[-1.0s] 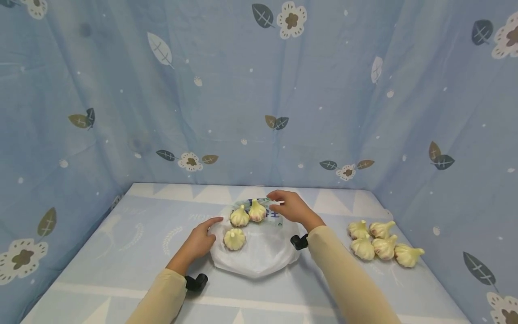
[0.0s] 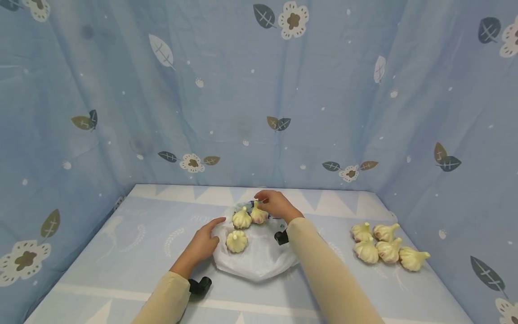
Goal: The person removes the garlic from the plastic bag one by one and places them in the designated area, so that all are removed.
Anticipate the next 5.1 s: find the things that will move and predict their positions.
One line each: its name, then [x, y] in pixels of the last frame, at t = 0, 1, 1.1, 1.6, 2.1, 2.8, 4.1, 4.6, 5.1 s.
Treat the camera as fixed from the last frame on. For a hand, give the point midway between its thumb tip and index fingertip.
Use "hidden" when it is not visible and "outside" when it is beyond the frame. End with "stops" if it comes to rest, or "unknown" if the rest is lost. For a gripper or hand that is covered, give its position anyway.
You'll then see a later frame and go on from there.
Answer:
garlic bulb: [259, 214] [260, 217] [262, 216] [266, 211] [278, 211] [296, 211] [328, 219] [336, 224] [344, 229]
right hand: [253, 202] [256, 206] [257, 206] [261, 201] [274, 200] [296, 201] [330, 208] [338, 213] [344, 219]

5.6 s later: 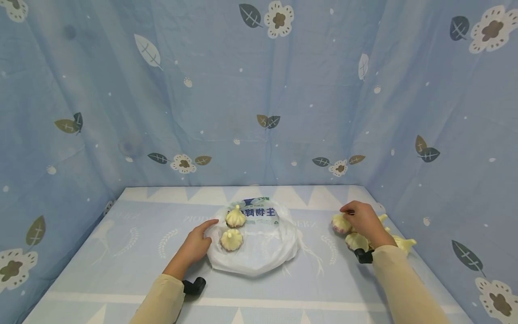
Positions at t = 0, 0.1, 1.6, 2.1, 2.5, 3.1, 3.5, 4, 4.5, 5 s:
right hand: [341, 214] [342, 214] [337, 212] [322, 207] [306, 204] [285, 202] [274, 203] [260, 202] [247, 203] [236, 210]

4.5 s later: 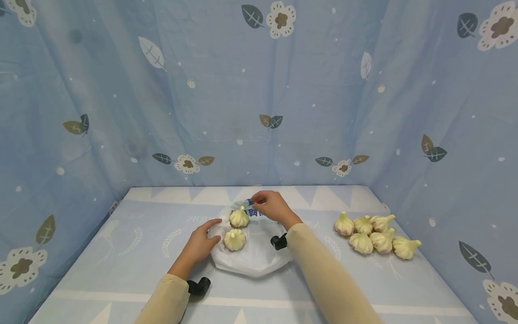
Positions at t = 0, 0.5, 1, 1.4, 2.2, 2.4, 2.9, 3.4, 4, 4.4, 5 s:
garlic bulb: [239, 218] [239, 218] [240, 219] [245, 218] [254, 216] [259, 217] [275, 215] [287, 212] [302, 206] [312, 204] [325, 201]
right hand: [250, 203] [239, 210] [239, 211] [243, 209] [252, 206] [259, 206] [275, 205] [288, 201] [304, 195] [313, 195] [325, 194]

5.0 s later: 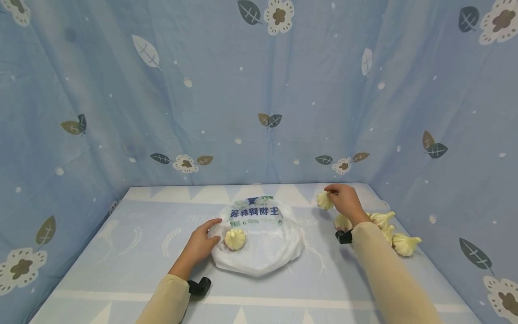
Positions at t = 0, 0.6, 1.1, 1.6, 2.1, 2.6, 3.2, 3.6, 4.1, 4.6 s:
garlic bulb: [325, 200] [333, 208] stops
right hand: [325, 192] [334, 197] [337, 200] [334, 197] [318, 194] [300, 195] [283, 201] [275, 207] [264, 216] [258, 220]

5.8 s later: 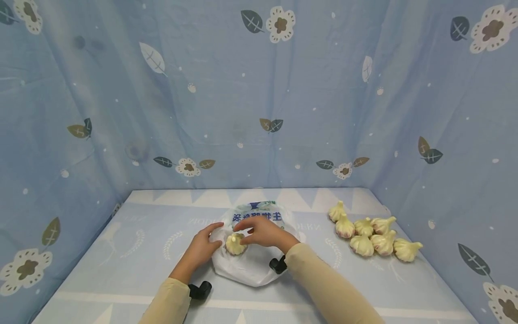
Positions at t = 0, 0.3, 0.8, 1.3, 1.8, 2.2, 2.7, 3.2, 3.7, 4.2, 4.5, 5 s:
garlic bulb: [236, 244] [236, 244] [236, 245] [244, 238] [254, 231] [266, 227] [283, 227] [297, 227] [314, 226] [331, 232] [339, 236] [358, 246]
right hand: [234, 238] [230, 242] [230, 243] [238, 234] [249, 225] [262, 220] [279, 218] [296, 219] [315, 219] [331, 223] [338, 228] [356, 236]

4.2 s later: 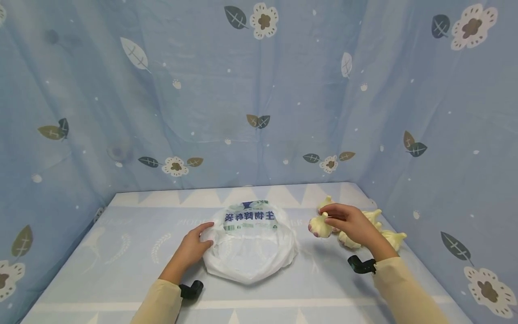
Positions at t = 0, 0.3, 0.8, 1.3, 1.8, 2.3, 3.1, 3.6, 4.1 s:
garlic bulb: [321, 226] [328, 230] [346, 238] [360, 243] [371, 250] [373, 254] [371, 255] stops
right hand: [320, 217] [327, 221] [344, 228] [360, 233] [370, 240] [372, 246] [369, 247] [359, 239] [334, 218]

